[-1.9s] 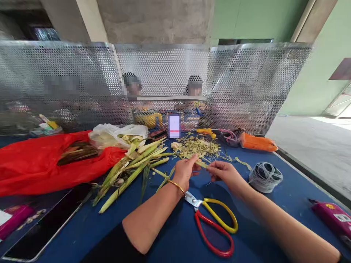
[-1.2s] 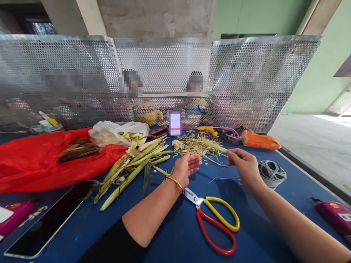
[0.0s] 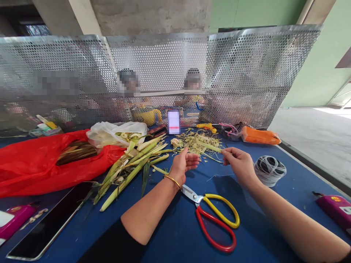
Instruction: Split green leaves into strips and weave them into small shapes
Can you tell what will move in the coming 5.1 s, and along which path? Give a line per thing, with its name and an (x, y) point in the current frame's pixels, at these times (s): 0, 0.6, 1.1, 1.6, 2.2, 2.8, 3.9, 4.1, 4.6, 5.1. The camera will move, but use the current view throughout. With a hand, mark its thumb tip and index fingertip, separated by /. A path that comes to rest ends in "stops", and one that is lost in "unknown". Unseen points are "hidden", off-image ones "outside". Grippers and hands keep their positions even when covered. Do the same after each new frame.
pale green leaf strip: (213, 148) (212, 148) (212, 149) (209, 154) (210, 152) (204, 163) (211, 165) (210, 168) (209, 164) (195, 167)
left hand: (187, 148)/(198, 157) (195, 150)/(196, 160) (183, 150)/(186, 149) (159, 161)/(155, 165) (142, 132)/(144, 140) (193, 163)/(195, 169) (206, 173)/(205, 176) (201, 178)/(204, 177) (181, 153)/(180, 147) (198, 162)/(198, 166)
right hand: (221, 150)/(221, 156) (221, 151)/(221, 157) (220, 152)/(220, 158) (215, 155)/(217, 162) (217, 154)/(218, 160) (213, 158)/(213, 158) (207, 168)/(209, 169) (215, 161)/(215, 155) (212, 170)/(215, 173) (199, 176)/(203, 182)

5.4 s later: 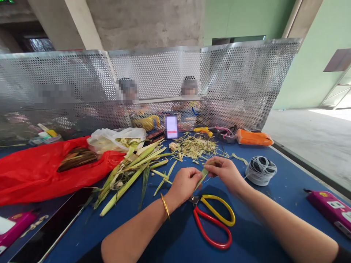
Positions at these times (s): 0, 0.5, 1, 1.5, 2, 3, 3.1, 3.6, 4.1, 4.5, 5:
pale green leaf strip: (201, 178) (195, 173) (175, 165) (175, 165) (181, 172) (186, 182) (182, 181) (186, 174) (189, 170) (189, 169) (194, 171)
scissors with red and yellow handles: (203, 207) (203, 207) (203, 203) (219, 172) (215, 174) (209, 177) stops
left hand: (202, 174)/(204, 183) (198, 170)/(200, 177) (181, 157)/(182, 161) (182, 159)/(183, 161) (190, 166)/(190, 170) (191, 173)/(191, 176) (187, 171)/(188, 175) (195, 180)/(191, 185) (196, 180)/(194, 184) (197, 181)/(192, 183) (194, 183)/(193, 182)
right hand: (203, 165)/(206, 166) (214, 154)/(219, 162) (216, 212)/(199, 192) (208, 176)/(208, 168) (205, 177)/(209, 177) (192, 202)/(188, 203) (190, 203)/(187, 205) (195, 193)/(189, 190) (196, 190)/(192, 192) (196, 187)/(192, 191) (197, 184)/(200, 188)

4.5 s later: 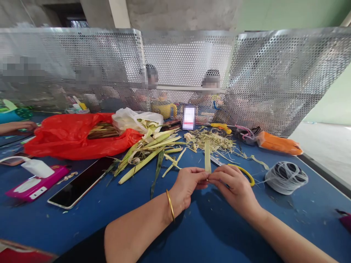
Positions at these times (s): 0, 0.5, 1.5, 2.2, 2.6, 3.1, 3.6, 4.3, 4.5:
pale green leaf strip: (208, 159) (213, 163) (215, 161) (208, 161) (211, 160) stops
right hand: (213, 178)/(208, 181) (213, 176)/(216, 181) (211, 176)/(219, 172) (215, 178)/(207, 178) (215, 174)/(215, 180) (215, 174)/(215, 178) (214, 173)/(221, 176) (215, 174)/(216, 177) (214, 173)/(218, 175)

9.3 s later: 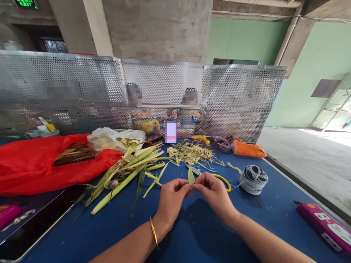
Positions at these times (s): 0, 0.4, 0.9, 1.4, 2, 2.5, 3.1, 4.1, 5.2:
left hand: (194, 184)/(193, 187) (194, 185)/(193, 187) (192, 183)/(190, 188) (193, 184)/(193, 190) (192, 185)/(190, 185) (194, 185)/(192, 187) (191, 184)/(189, 188) (190, 183)/(189, 186) (158, 160)/(161, 161)

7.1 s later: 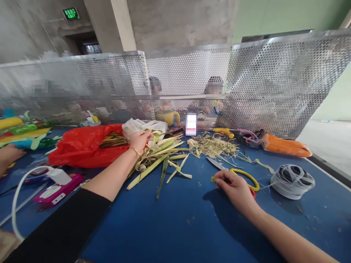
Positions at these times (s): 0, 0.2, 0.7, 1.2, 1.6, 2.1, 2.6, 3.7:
left hand: (151, 132)/(153, 134) (162, 134)/(169, 139) (218, 182)/(213, 183) (212, 178)/(206, 183) (213, 180)/(210, 182) (213, 184)/(213, 184) (210, 183)/(212, 185) (210, 180)/(210, 183)
right hand: (215, 178)/(215, 182) (215, 178)/(215, 182) (214, 179)/(216, 177) (212, 184)/(210, 186) (212, 182)/(213, 185) (213, 180)/(215, 178) (210, 184)/(213, 187) (209, 181)/(212, 186)

